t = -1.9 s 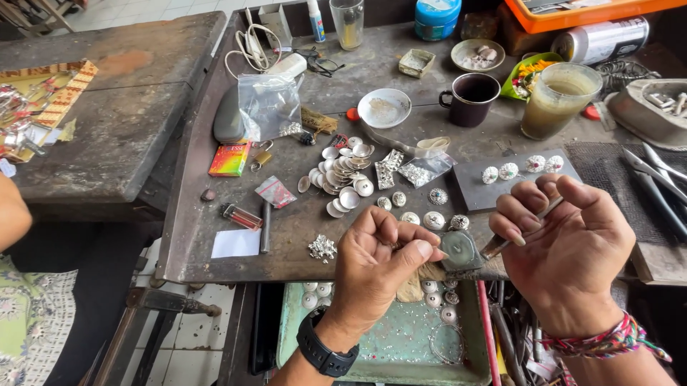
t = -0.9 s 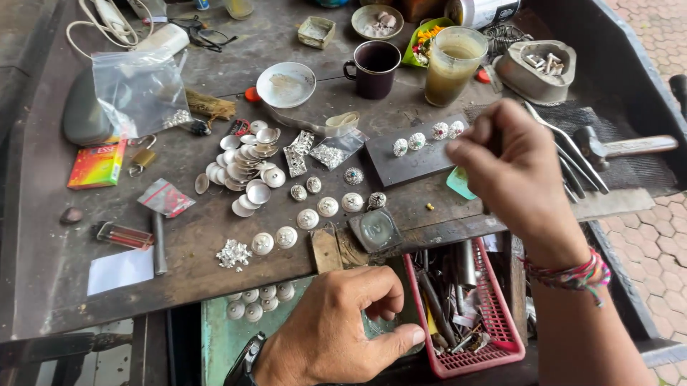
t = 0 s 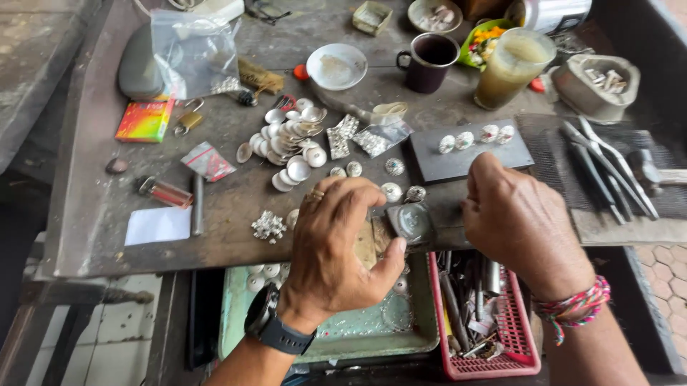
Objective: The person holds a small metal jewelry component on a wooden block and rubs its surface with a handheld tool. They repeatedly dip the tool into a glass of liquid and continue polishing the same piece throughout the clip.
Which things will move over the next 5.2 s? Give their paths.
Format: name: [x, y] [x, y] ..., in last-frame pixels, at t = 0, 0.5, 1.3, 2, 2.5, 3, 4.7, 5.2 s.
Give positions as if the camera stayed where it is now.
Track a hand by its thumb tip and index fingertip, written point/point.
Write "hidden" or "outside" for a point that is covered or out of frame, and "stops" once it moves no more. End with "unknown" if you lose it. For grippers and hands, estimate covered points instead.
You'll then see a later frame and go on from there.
dark metal rod tool: hidden hidden [489, 193] [545, 31] [537, 43] [509, 126] [567, 20] [438, 200]
left hand: [397, 241]/[380, 209] [416, 251]/[387, 203] [412, 249]/[389, 204] stops
right hand: [477, 200]/[483, 193] [447, 200]/[466, 195] [511, 152]/[493, 128] outside [519, 17]/[532, 13] [521, 91]/[539, 78] [645, 25]/[633, 19] [435, 188]/[451, 168]

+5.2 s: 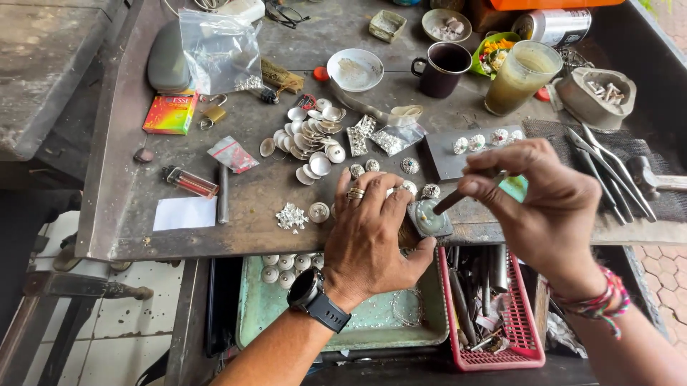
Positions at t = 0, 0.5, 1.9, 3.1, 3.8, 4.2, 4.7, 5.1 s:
dark metal rod tool: [464, 191] [450, 196] [443, 201] [438, 206] stops
right hand: [462, 179]/[477, 161] [454, 191]/[463, 175] [479, 162]/[487, 188] [484, 155]/[488, 183] [475, 149]/[484, 181] [471, 153]/[475, 182] [479, 156]/[487, 190] [467, 142]/[474, 178]

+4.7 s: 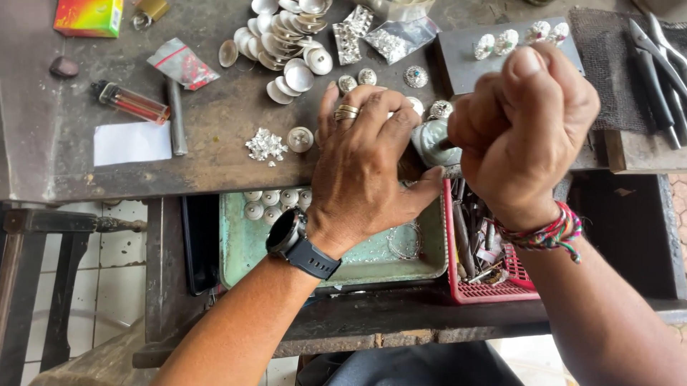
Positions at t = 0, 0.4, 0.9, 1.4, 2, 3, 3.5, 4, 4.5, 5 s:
dark metal rod tool: [453, 140] [452, 134] [448, 124] [447, 148] [456, 143] [455, 147] [464, 128] [456, 128] [473, 123] [467, 141]
left hand: [447, 170]/[414, 125] [445, 172]/[414, 126] [445, 171]/[413, 126] [446, 178]/[414, 130] [453, 185]/[417, 132] [450, 182]/[417, 129] [450, 176]/[420, 128] stops
right hand: [523, 53]/[524, 108] [508, 31]/[508, 90] [525, 20]/[505, 84] [514, 49]/[505, 88] [521, 63]/[515, 59] [514, 74]/[510, 63] [535, 44]/[531, 39] [500, 40]/[492, 37] [545, 48]/[542, 41] [535, 74]/[527, 73]

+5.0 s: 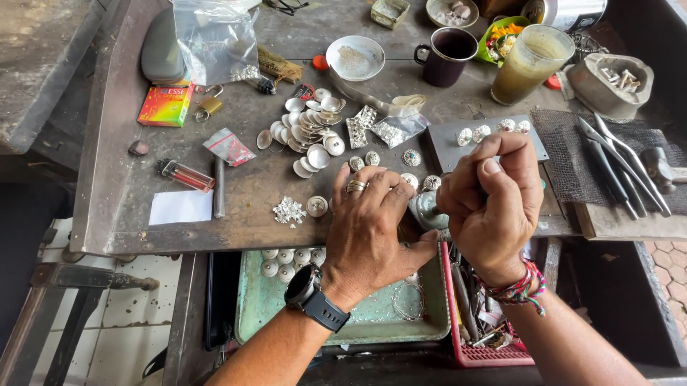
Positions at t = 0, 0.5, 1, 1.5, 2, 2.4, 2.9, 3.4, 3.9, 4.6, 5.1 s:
right hand: [487, 163]/[482, 162] [475, 160]/[470, 162] [491, 148]/[486, 148] [477, 143]/[474, 140] [475, 146]/[472, 144] [471, 140]/[467, 140] [477, 145]/[470, 146] [473, 140]/[470, 143] [476, 153]/[474, 157] [473, 147]/[470, 149] [478, 151]/[475, 150]

